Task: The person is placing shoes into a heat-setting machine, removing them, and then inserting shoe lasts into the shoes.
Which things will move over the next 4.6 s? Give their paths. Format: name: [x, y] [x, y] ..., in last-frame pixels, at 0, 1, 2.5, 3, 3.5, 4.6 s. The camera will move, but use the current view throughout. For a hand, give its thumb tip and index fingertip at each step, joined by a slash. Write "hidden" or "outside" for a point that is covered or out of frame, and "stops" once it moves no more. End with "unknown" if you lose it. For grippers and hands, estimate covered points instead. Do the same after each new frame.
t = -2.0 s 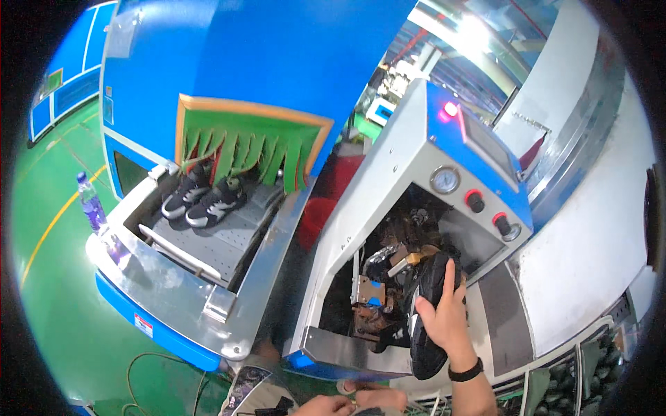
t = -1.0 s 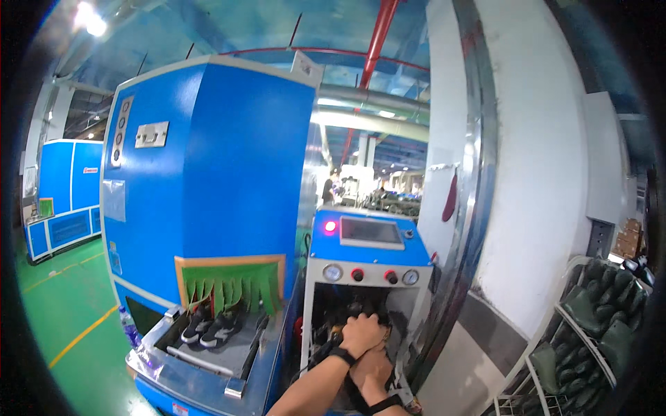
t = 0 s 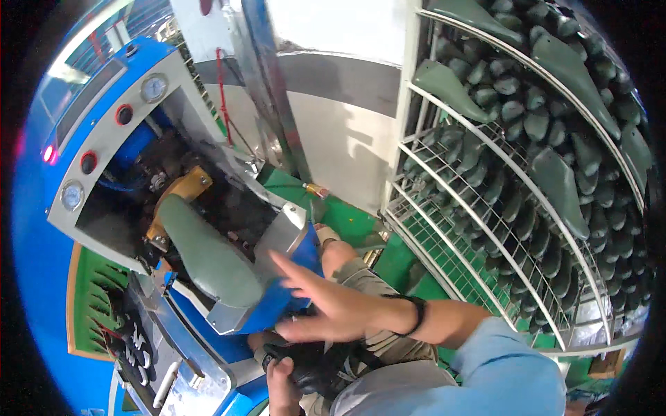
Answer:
black and white sneaker: [317, 369] [311, 329] hidden hidden hidden [154, 412]
black and white sneaker: [125, 359] hidden hidden hidden hidden [309, 228]
green shoe last: [208, 253] [520, 305] hidden hidden hidden hidden
left hand: [285, 361]/[291, 339] [256, 330]/[276, 316] unknown
right hand: [288, 335]/[280, 255] [510, 319]/[529, 311] [326, 287]/[334, 282] [326, 285]/[330, 280] [312, 324]/[302, 289] [275, 251]/[262, 191]

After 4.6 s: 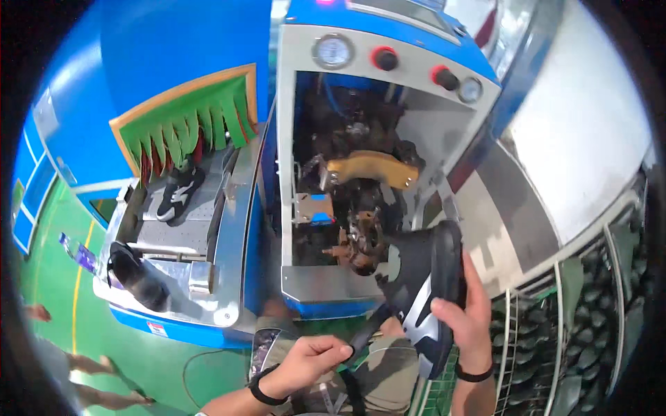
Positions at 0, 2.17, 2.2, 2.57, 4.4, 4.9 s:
black and white sneaker: [427, 291] [328, 369] [333, 366] [343, 354] hidden hidden
green shoe last: [389, 262] [421, 288] [427, 312] outside hidden hidden
left hand: [346, 348]/[345, 359] [315, 357]/[321, 351] [315, 353]/[323, 349] [333, 355]/[338, 344] unknown
right hand: [436, 302]/[456, 249] [406, 352]/[436, 309] [410, 370]/[440, 332] outside [408, 286]/[404, 282] [412, 325]/[412, 317]

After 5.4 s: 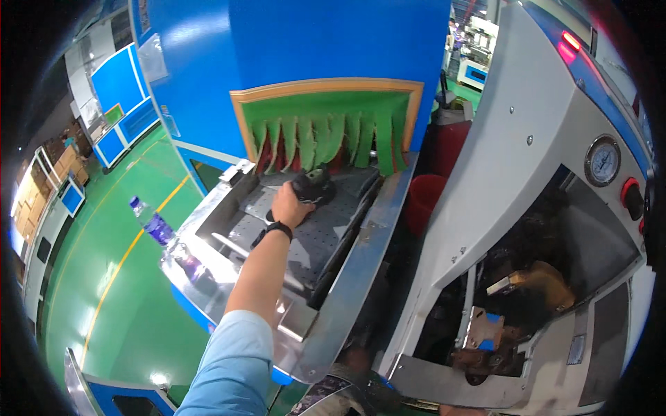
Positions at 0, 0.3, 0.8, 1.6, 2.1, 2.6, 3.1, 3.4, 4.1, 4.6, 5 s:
black and white sneaker: [309, 190] [292, 215] outside [553, 367] [542, 342] [547, 345] outside outside outside [225, 256] [204, 257]
green shoe last: [315, 175] [310, 204] [415, 389] [536, 332] [534, 323] [531, 313] [533, 370] [533, 356] hidden hidden hidden
left hand: [310, 206]/[292, 183] [292, 231]/[282, 208] outside/[400, 407] outside outside outside outside outside outside [198, 293]/[196, 279] [273, 231]/[256, 229]
right hand: outside outside outside [556, 367]/[588, 306] [536, 316]/[567, 269] [533, 362]/[588, 312] outside [534, 373]/[530, 333] unknown

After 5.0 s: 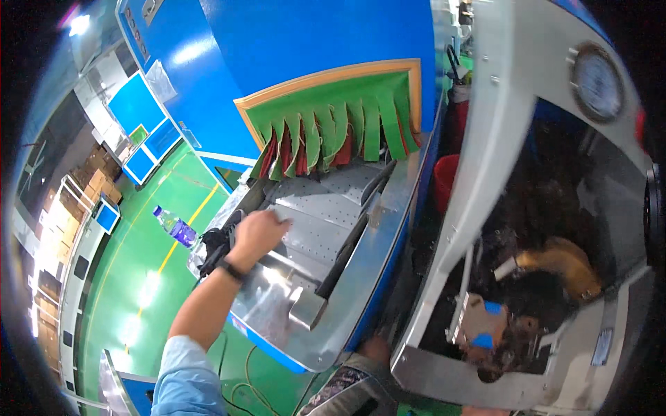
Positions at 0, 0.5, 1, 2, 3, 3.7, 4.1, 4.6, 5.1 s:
black and white sneaker: hidden [309, 166] outside outside [556, 354] outside outside outside outside
green shoe last: hidden hidden [353, 385] [529, 408] hidden [540, 402] [535, 411] hidden outside
left hand: [286, 223]/[271, 222] [312, 173]/[305, 180] [299, 369]/[296, 385] outside [486, 383]/[480, 399] outside outside [380, 415]/[387, 413] [392, 415]/[402, 414]
right hand: outside outside outside/[416, 408] unknown

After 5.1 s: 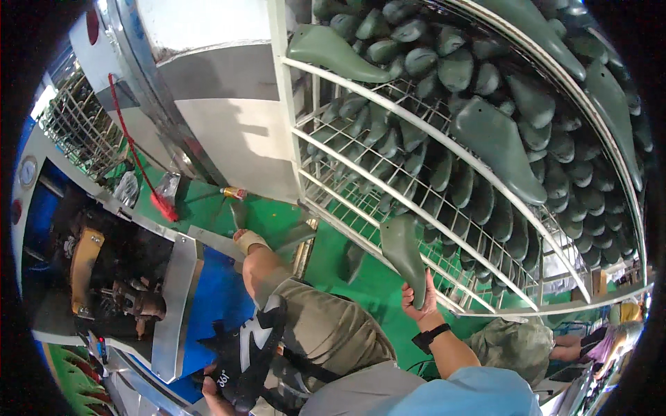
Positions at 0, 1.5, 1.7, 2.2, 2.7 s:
black and white sneaker: [248, 354] outside outside stops
left hand: [204, 380]/[219, 364] outside outside outside unknown
right hand: [429, 268]/[409, 277] [388, 213]/[379, 220] [321, 218]/[311, 224] [294, 211]/[296, 208] [225, 293]/[224, 287]

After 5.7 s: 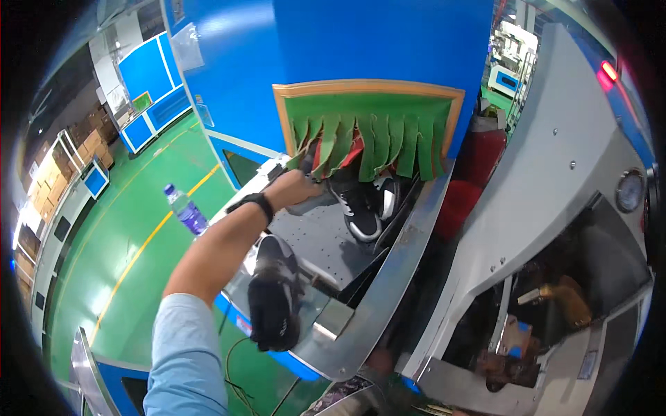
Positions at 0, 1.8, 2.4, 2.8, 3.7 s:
black and white sneaker: [307, 192] [312, 181] [260, 167] outside [370, 281]
left hand: [314, 194]/[307, 190] [318, 164]/[307, 148] [258, 174]/[243, 136] outside [384, 270]/[363, 259]
right hand: outside outside outside outside/[422, 408] outside

